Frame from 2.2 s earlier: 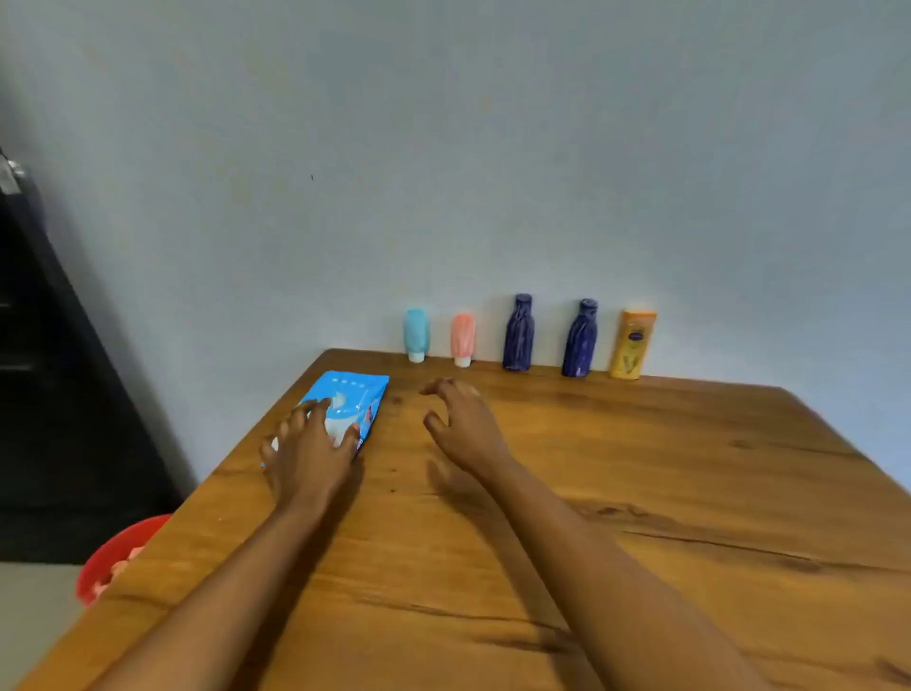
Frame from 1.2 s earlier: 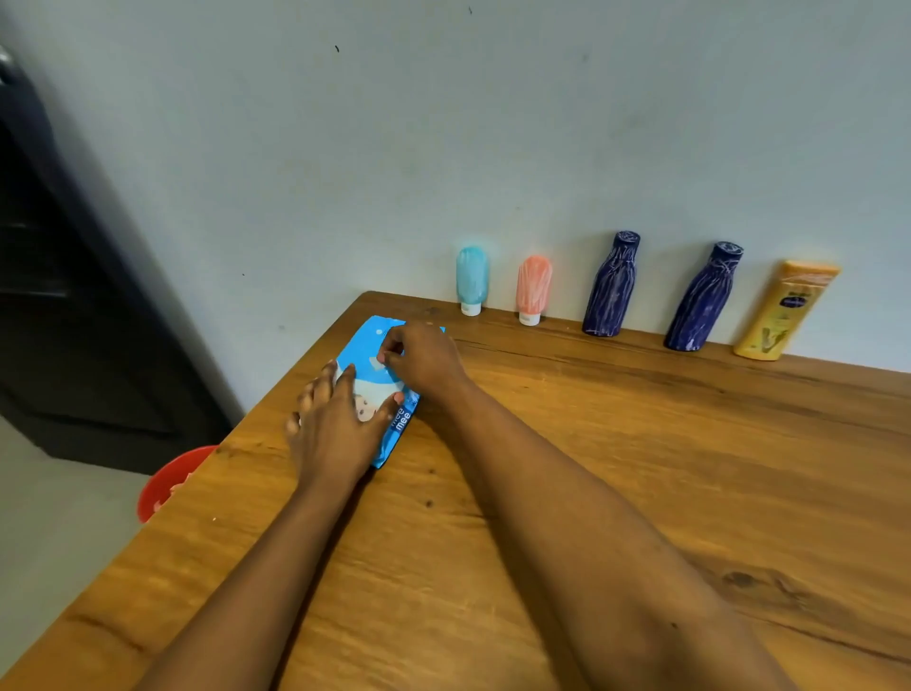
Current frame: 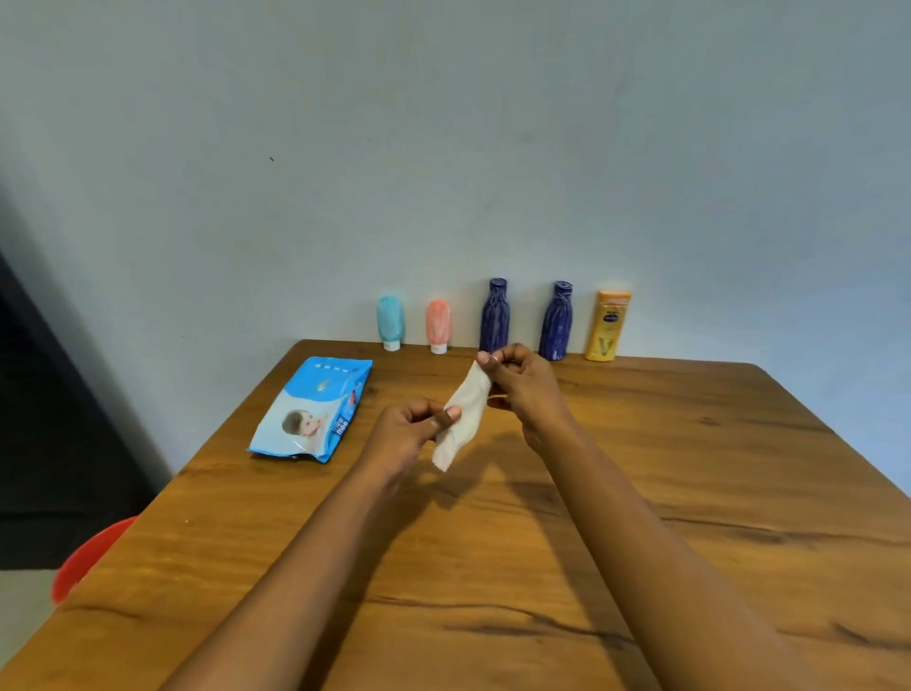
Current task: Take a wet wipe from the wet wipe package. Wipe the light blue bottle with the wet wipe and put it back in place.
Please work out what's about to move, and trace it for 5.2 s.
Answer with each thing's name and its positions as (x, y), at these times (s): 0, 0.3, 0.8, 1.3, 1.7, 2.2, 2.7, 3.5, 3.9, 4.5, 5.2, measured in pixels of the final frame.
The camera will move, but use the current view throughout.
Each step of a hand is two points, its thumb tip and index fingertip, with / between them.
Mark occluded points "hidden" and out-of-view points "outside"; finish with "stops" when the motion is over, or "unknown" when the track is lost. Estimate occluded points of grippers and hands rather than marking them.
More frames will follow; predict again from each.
white wet wipe: (463, 413) (484, 446) (474, 404) (458, 387) (460, 386) (520, 407) (573, 484) (556, 505) hidden hidden hidden
light blue bottle: (390, 322) (390, 322) (390, 322) (393, 321) (393, 322) (439, 386) (491, 532) (497, 520) stops
left hand: (459, 408)/(461, 415) (480, 430)/(485, 424) (409, 354)/(408, 342) (389, 287)/(380, 292) (386, 296)/(384, 296) (412, 365)/(414, 365) (482, 464)/(494, 460) (485, 557)/(464, 517) stops
right hand: (478, 355)/(489, 363) (493, 413)/(502, 392) (479, 391)/(479, 390) (461, 376)/(462, 368) (463, 374)/(464, 367) (528, 400)/(534, 391) (583, 472)/(580, 449) (564, 495)/(556, 476) (516, 541)/(497, 510) (511, 553)/(497, 522) (528, 539)/(516, 514)

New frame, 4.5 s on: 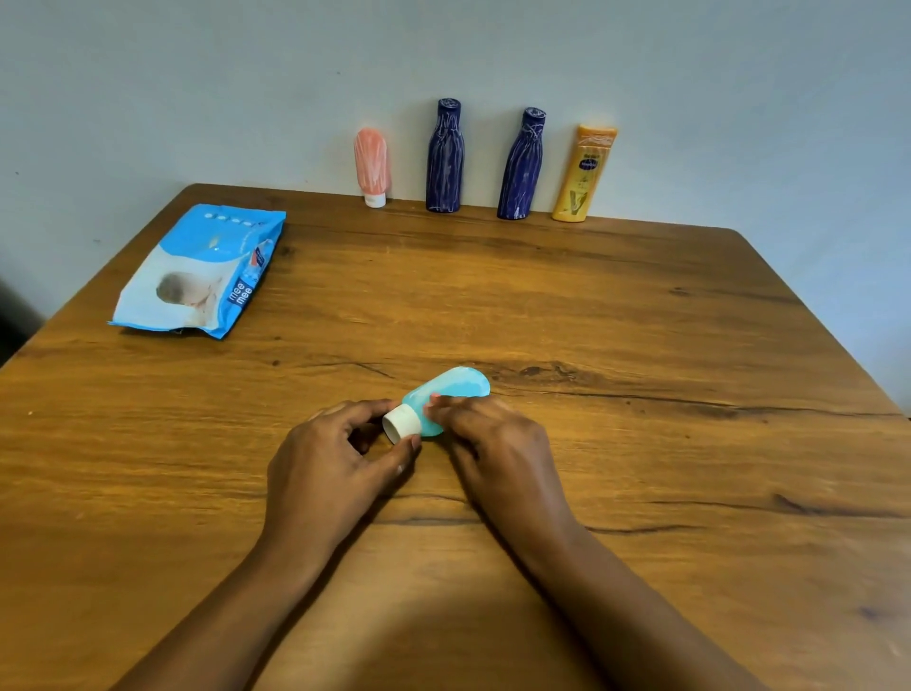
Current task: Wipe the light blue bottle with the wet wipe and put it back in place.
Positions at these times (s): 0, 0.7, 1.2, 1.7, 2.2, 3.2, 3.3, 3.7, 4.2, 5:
white wet wipe: hidden hidden hidden hidden hidden (449, 385) (445, 390) (472, 378) (456, 384) (487, 377)
left hand: (417, 440)/(398, 397) (416, 439)/(399, 396) (417, 445)/(403, 397) (424, 452)/(410, 405) (414, 456)/(413, 403) (418, 458)/(414, 407) (415, 458)/(413, 406) stops
right hand: (446, 438)/(431, 405) (467, 422)/(454, 396) (484, 412)/(472, 390) (445, 426)/(431, 403) (405, 447)/(391, 420) (441, 436)/(424, 391) (420, 448)/(408, 400) (457, 436)/(443, 384) (460, 444)/(435, 393) (492, 431)/(481, 381)

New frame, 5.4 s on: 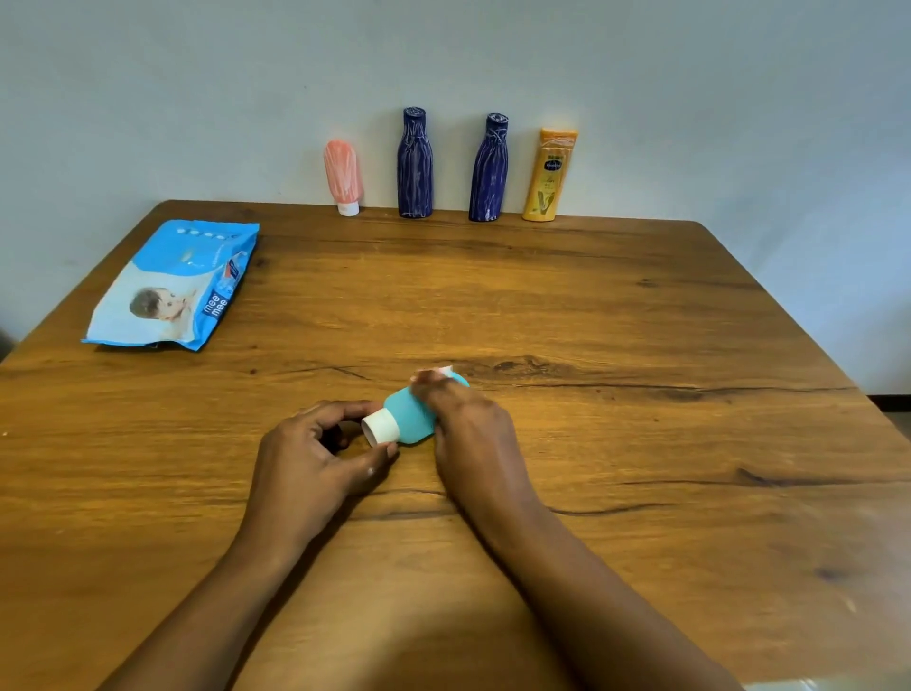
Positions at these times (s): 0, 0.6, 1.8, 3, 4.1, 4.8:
white wet wipe: (443, 372) (474, 378) (440, 366) (401, 402) (438, 336) (401, 383)
light blue bottle: (411, 412) (418, 407) (415, 407) (427, 398) (407, 380) (383, 357)
left hand: (397, 451)/(384, 401) (392, 435)/(379, 401) (392, 408)/(392, 411) (393, 456)/(397, 422) (362, 433)/(349, 375) (342, 416)/(338, 372)
right hand: (438, 413)/(415, 380) (487, 401)/(472, 366) (461, 393)/(447, 360) (424, 440)/(409, 397) (461, 330)/(434, 315) (429, 410)/(407, 362)

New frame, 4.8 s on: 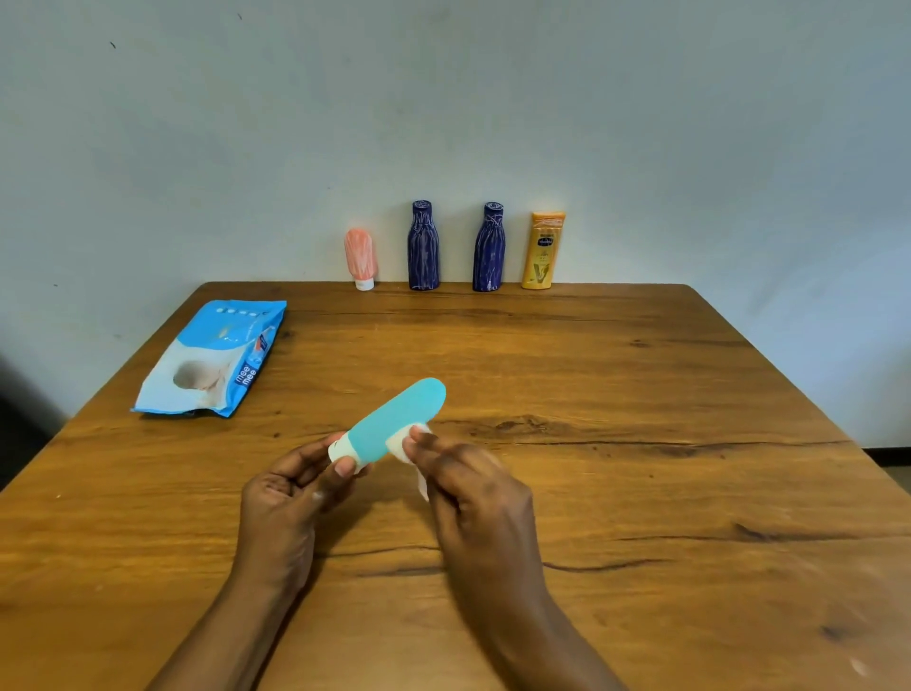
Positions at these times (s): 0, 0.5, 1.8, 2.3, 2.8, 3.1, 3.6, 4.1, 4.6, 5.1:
white wet wipe: (406, 445) (459, 430) hidden (416, 470) (469, 463) (427, 486) (450, 454) (428, 459) (438, 463) (454, 459)
light blue bottle: (390, 422) (428, 472) (408, 505) (421, 495) (427, 482) stops
left hand: (354, 474)/(352, 435) (386, 453)/(384, 493) (400, 532)/(389, 484) (401, 523)/(390, 476) (400, 517)/(390, 479) (399, 513)/(392, 476) (402, 521)/(389, 479) (404, 528)/(391, 483) (397, 522)/(391, 479) (425, 469)/(395, 412)
right hand: (431, 468)/(411, 426) (477, 435)/(460, 411) (416, 500)/(389, 473) (447, 477)/(420, 455) (483, 494)/(465, 462) (448, 551)/(433, 491) (467, 474)/(448, 430) (422, 497)/(395, 450) (442, 524)/(416, 476) (471, 471)/(452, 432)

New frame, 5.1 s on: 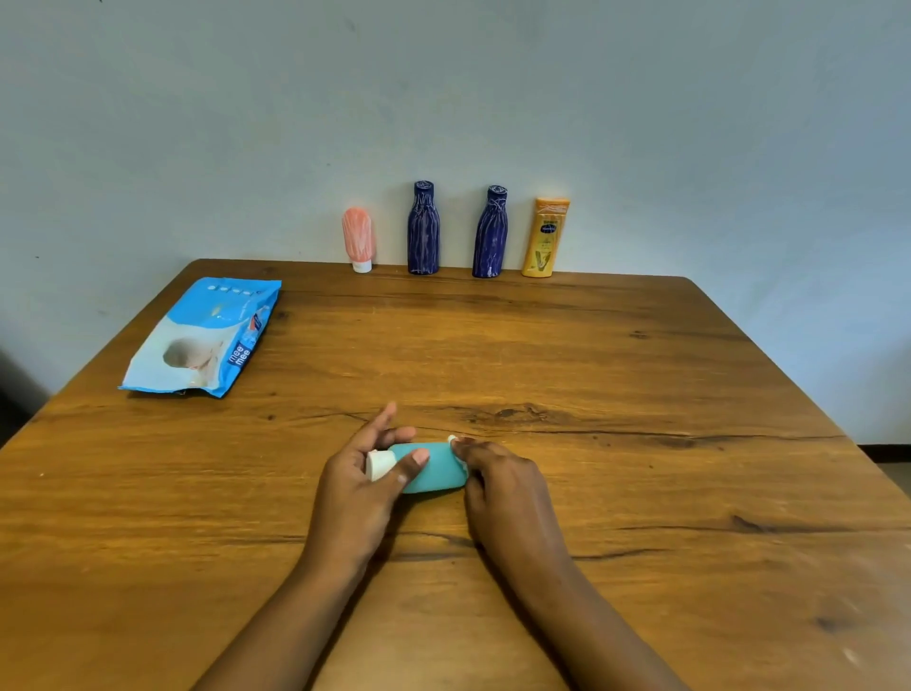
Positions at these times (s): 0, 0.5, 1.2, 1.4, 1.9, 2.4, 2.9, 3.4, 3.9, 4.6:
white wet wipe: (454, 445) (483, 470) (447, 386) (456, 392) (469, 393) (461, 378) (444, 385) (448, 394) (492, 418) (454, 433)
light blue bottle: (421, 467) (428, 440) (422, 455) (415, 451) (423, 450) (428, 432) (419, 424) (434, 434) (412, 423) (385, 420)
left hand: (426, 454)/(396, 396) (435, 429)/(425, 400) (434, 441)/(428, 412) (419, 425)/(431, 421) (415, 449)/(441, 419) (431, 417)/(424, 398) (440, 437)/(430, 394) (429, 441)/(431, 405) (433, 438)/(422, 388) (394, 427)/(392, 389)
right hand: (471, 457)/(453, 417) (489, 467)/(473, 434) (468, 414)/(449, 384) (457, 443)/(446, 410) (491, 404)/(476, 372) (468, 391)/(453, 367) (477, 405)/(448, 370) (475, 396)/(446, 373) (517, 439)/(496, 400) (477, 430)/(442, 394)

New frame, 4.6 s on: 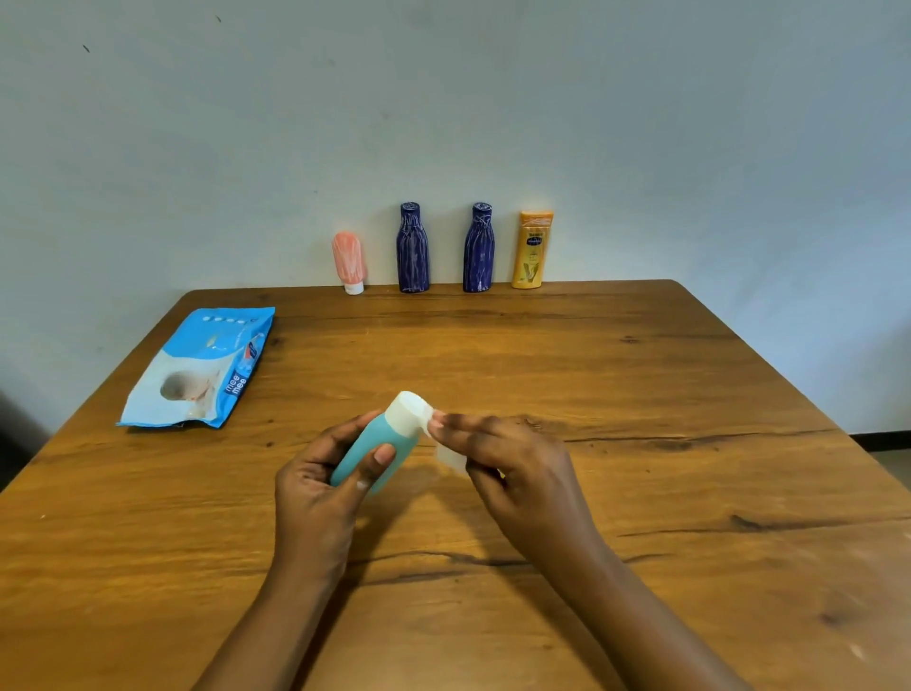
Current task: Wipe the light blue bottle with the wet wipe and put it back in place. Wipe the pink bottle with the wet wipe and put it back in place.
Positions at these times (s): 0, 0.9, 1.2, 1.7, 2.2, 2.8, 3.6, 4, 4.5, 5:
white wet wipe: (448, 452) (425, 399) (392, 364) (375, 352) (375, 352) (377, 352) (391, 340) (390, 341) (441, 330) (500, 425)
light blue bottle: (380, 443) (309, 328) (277, 251) (291, 276) (287, 266) (286, 260) stops
pink bottle: (349, 262) (349, 262) (349, 262) (349, 262) (349, 262) (349, 262) (349, 262) (353, 259) (370, 283) (399, 493)
left hand: (389, 449)/(386, 412) (320, 334)/(295, 303) (282, 259)/(276, 233) (292, 265)/(281, 260) (307, 245)/(264, 240) (309, 267)/(273, 275) (339, 218)/(346, 210) (344, 228)/(345, 226) (335, 271)/(335, 271) (379, 429)/(386, 426)
right hand: (471, 447)/(435, 414) (446, 395)/(419, 374) (410, 361)/(387, 341) (392, 350)/(369, 332) (389, 351)/(367, 333) (391, 350)/(369, 332) (402, 342)/(385, 323) (400, 339)/(386, 322) (454, 337)/(447, 314) (517, 429)/(507, 406)

